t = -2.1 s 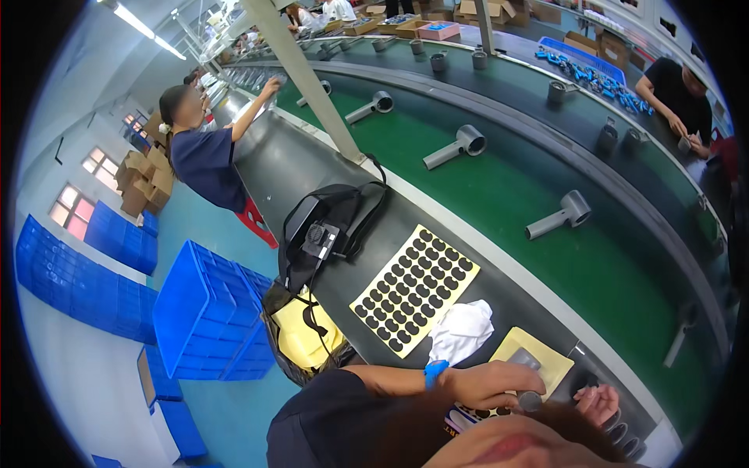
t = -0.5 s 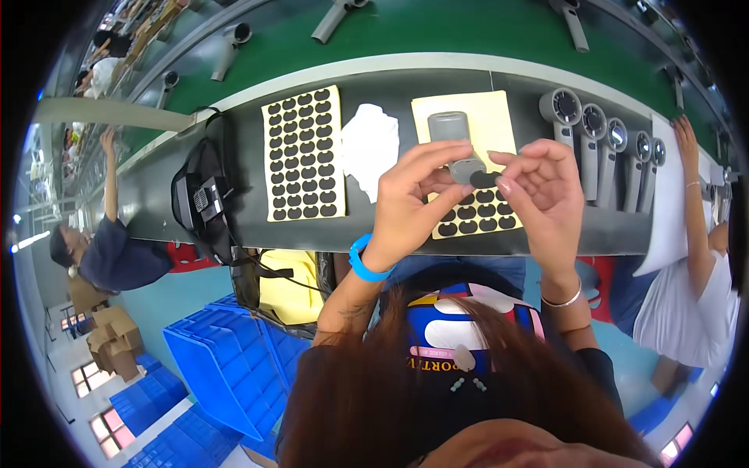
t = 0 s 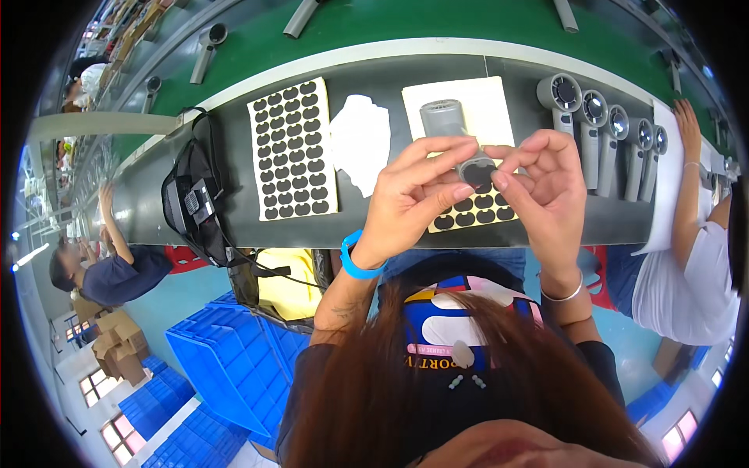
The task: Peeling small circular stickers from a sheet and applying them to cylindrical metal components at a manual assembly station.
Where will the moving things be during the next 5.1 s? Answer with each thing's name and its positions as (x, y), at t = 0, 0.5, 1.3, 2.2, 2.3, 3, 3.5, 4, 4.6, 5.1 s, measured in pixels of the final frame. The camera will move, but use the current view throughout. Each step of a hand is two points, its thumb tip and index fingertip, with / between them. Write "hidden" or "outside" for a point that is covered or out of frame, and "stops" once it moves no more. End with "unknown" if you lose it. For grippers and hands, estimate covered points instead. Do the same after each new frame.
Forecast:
gray handheld fan: (451, 132) (452, 130) (454, 133) (445, 126) (454, 119) outside outside stops
gray handheld fan: (565, 14) (565, 14) (565, 14) (565, 14) (565, 14) (565, 14) outside (416, 120) (435, 124) (438, 134)
black round sticker: (477, 174) (479, 174) (479, 179) (466, 168) (473, 157) hidden hidden hidden hidden hidden
left hand: (465, 190)/(472, 148) (465, 181)/(477, 149) (464, 179)/(478, 153) (454, 166)/(470, 139) (451, 151)/(468, 122) (437, 6)/outside outside (423, 120)/(414, 85) (443, 129)/(436, 96) (455, 159)/(437, 102)
right hand: (497, 179)/(520, 142) (500, 176)/(523, 142) (495, 181)/(518, 145) (496, 167)/(515, 127) (494, 163)/(510, 129) (529, 157)/(535, 142) (503, 157)/(503, 149) (490, 173)/(494, 164) (511, 167)/(515, 164) (529, 172)/(539, 148)

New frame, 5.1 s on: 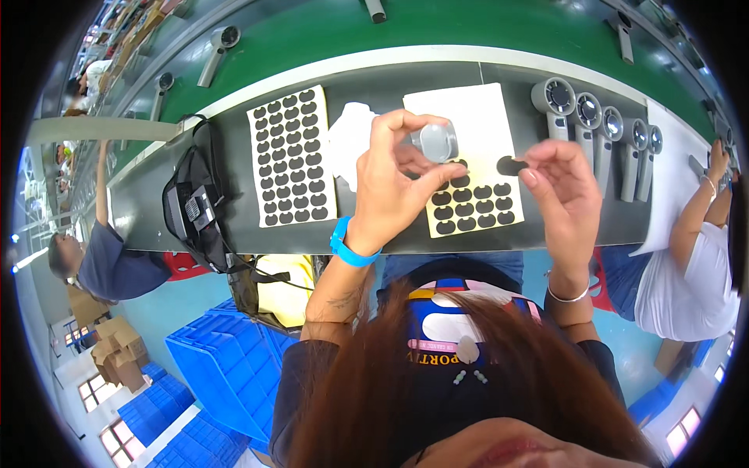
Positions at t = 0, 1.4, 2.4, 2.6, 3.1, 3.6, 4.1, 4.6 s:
gray handheld fan: (433, 140) (435, 149) (434, 145) (435, 145) (440, 146) (430, 150) (399, 73) outside
black round sticker: (510, 166) (470, 190) (466, 190) (467, 190) (475, 194) (470, 194) (415, 108) hidden
left hand: (451, 165)/(432, 110) (450, 202)/(457, 169) (449, 200)/(454, 170) (453, 200)/(456, 171) (464, 200)/(463, 174) (459, 199)/(460, 170) (439, 107)/(438, 91) (414, 22)/(422, 6)
right hand: (523, 175)/(533, 151) (485, 189)/(507, 152) (481, 193)/(504, 152) (481, 195)/(504, 153) (495, 190)/(517, 154) (499, 187)/(518, 147) (459, 164)/(456, 118) (481, 164)/(478, 153)

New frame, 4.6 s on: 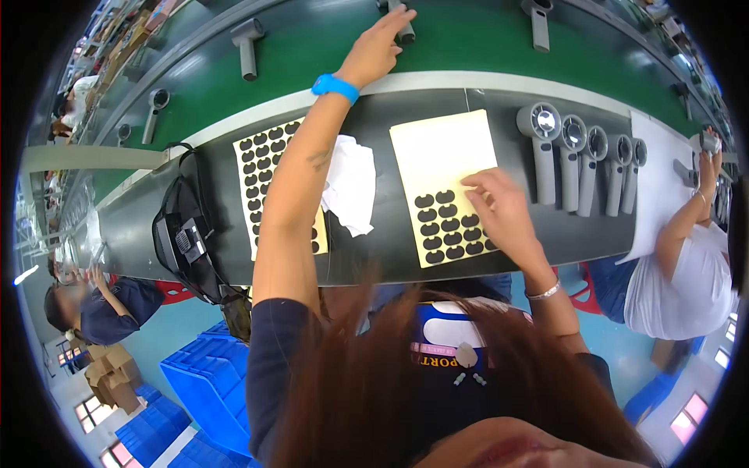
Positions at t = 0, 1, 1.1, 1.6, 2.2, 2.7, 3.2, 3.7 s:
gray handheld fan: (401, 21) (225, 72) stops
gray handheld fan: (538, 21) (519, 11) (517, 7) (471, 145) (446, 214) (455, 214) stops
black round sticker: hidden hidden hidden (494, 90) (483, 230) (473, 236) stops
left hand: (401, 45)/(409, 29) (423, 194)/(435, 176) (424, 194)/(435, 176) (431, 190)/(432, 145) (442, 230)/(464, 200) (461, 255)/(472, 207) (462, 258)/(473, 208) (462, 252)/(474, 210)
right hand: (469, 193)/(466, 181) (509, 32)/(534, 14) (504, 30)/(531, 10) (483, 147)/(510, 94) (500, 238)/(519, 196) (492, 239)/(514, 201) stops

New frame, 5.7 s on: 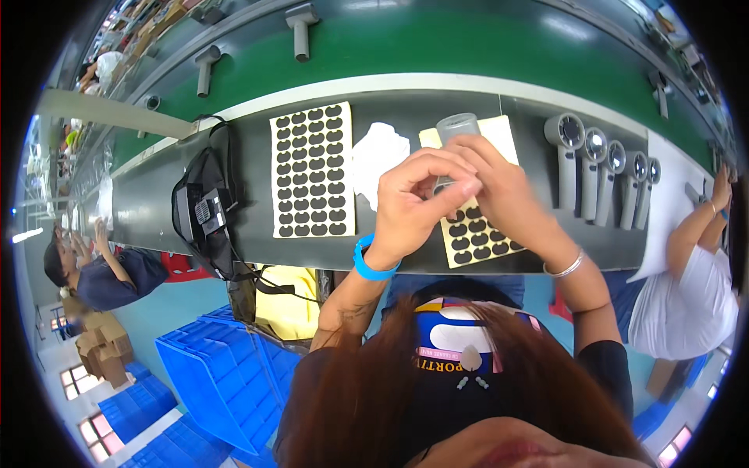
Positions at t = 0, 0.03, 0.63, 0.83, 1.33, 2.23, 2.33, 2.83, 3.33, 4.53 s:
gray handheld fan: (459, 136) (458, 128) (510, 24) (469, 23) stops
gray handheld fan: (566, 154) (566, 154) (566, 154) (566, 154) (566, 154) (566, 154) (566, 154) (571, 156) (472, 186) (491, 179)
black round sticker: hidden hidden (460, 203) (460, 203) (460, 203) (449, 200) (451, 200) hidden hidden (507, 220)
left hand: (461, 181)/(467, 169) (457, 174)/(465, 164) (504, 392)/(581, 462) (531, 433)/(566, 465) unknown
right hand: (472, 178)/(450, 149) (474, 171)/(450, 144) (520, 48)/(500, 24) (528, 84)/(518, 54) (533, 166)/(531, 134) (455, 205)/(459, 197) (458, 205)/(462, 200) (559, 195)/(596, 182) (497, 183)/(505, 165) (514, 223)/(529, 188)

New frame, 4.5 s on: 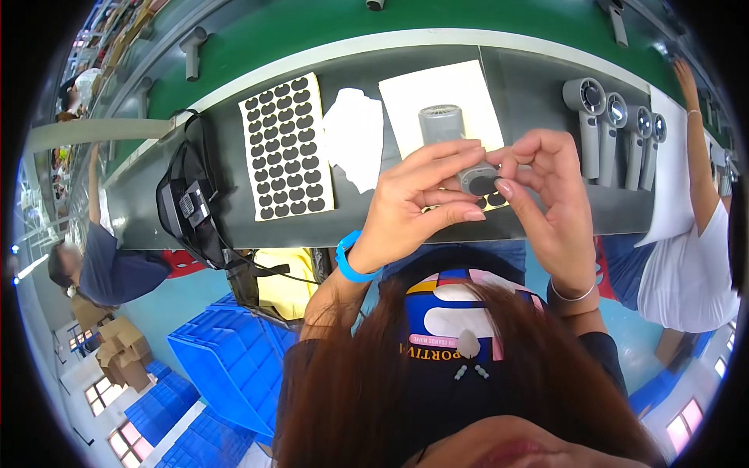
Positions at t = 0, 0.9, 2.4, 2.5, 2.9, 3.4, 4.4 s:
gray handheld fan: (449, 136) (487, 120) (555, 128) (560, 133) (453, 140) outside (321, 4)
black round sticker: (483, 185) (489, 184) (499, 191) (500, 191) (464, 174) hidden hidden
left hand: (471, 211)/(481, 153) (474, 198)/(486, 155) (478, 192)/(491, 167) (480, 193)/(493, 168) (453, 175)/(462, 144) (460, 9)/(453, 1) (433, 148)/(436, 123)
right hand: (502, 186)/(515, 145) (507, 187)/(521, 149) (515, 188)/(529, 153) (514, 192)/(529, 155) (514, 167)/(525, 130) (477, 143)/(480, 132) (455, 169)/(456, 167)

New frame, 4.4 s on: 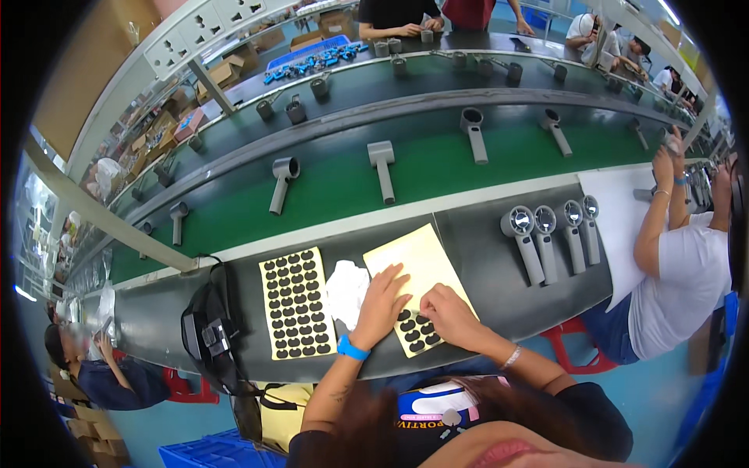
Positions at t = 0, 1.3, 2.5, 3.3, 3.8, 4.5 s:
gray handheld fan: (474, 132) (407, 284) stops
black round sticker: hidden (406, 256) (442, 310) stops
left hand: (408, 297)/(408, 277) (422, 294)/(408, 260) (436, 324)/(439, 292) (430, 316)/(439, 291) (429, 316)/(439, 293) (432, 319)/(442, 298)
right hand: (426, 309)/(427, 308) (421, 294)/(422, 263) (457, 306)/(468, 282) (456, 307)/(467, 281) stops

